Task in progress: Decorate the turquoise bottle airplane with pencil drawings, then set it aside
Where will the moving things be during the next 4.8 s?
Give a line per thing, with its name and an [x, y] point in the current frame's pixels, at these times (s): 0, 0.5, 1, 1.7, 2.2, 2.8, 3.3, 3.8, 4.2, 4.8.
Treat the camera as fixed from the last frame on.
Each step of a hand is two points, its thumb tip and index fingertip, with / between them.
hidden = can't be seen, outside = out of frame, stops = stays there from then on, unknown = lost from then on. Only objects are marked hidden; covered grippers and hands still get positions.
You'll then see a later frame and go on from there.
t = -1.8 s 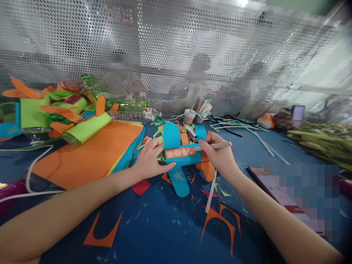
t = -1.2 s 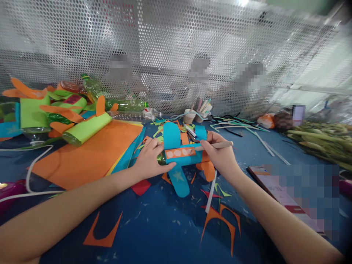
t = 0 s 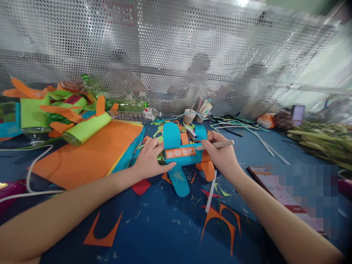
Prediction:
grey pencil: [215, 145] [215, 145] [215, 145] [214, 146] [214, 146] [213, 146] [214, 146] [214, 147] [214, 146] [228, 140]
right hand: [204, 141]/[211, 146] [203, 141]/[212, 147] [203, 142]/[211, 146] [202, 142]/[210, 146] [202, 142]/[209, 146] [201, 142]/[208, 147] [203, 143]/[210, 148] [202, 144]/[209, 148] [202, 143]/[210, 148] [218, 129]/[223, 141]

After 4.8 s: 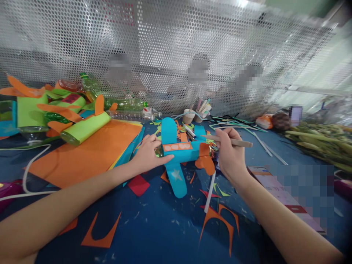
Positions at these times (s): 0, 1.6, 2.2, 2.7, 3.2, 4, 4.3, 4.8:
turquoise bottle airplane: [179, 153] [169, 153] [162, 140] [174, 145] [171, 157] [171, 159] [167, 152] [163, 151]
grey pencil: [227, 141] [224, 142] [200, 142] [195, 147] [196, 154] [208, 153] [209, 158] [218, 148]
left hand: [173, 156]/[161, 152] [163, 147]/[147, 147] [157, 132]/[140, 141] [166, 158]/[161, 158] [152, 152]/[151, 153] [169, 164]/[163, 146] [169, 156]/[158, 141] [169, 197]/[185, 195]
right hand: [217, 130]/[222, 141] [215, 128]/[215, 136] [192, 142]/[194, 144] [187, 147]/[190, 147] [185, 152]/[187, 148] [194, 146]/[195, 143] [197, 148]/[192, 148] [209, 136]/[206, 148]

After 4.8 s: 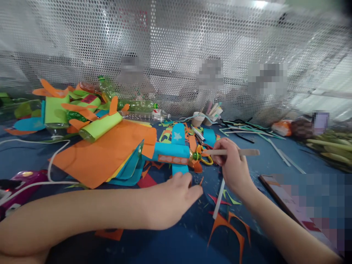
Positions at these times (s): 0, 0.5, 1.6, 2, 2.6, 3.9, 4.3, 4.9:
grey pencil: [230, 153] [232, 148] [194, 172] [200, 170] [197, 178] [201, 172] [200, 173] [194, 173]
left hand: [178, 198]/[194, 198] [208, 227]/[201, 195] [180, 214]/[180, 188] stops
right hand: [221, 140]/[217, 152] [224, 136]/[224, 145] [183, 166]/[191, 172] [192, 166]/[199, 171] [187, 174]/[195, 178] [191, 170]/[200, 173] [191, 171]/[199, 174] [184, 166]/[191, 172]

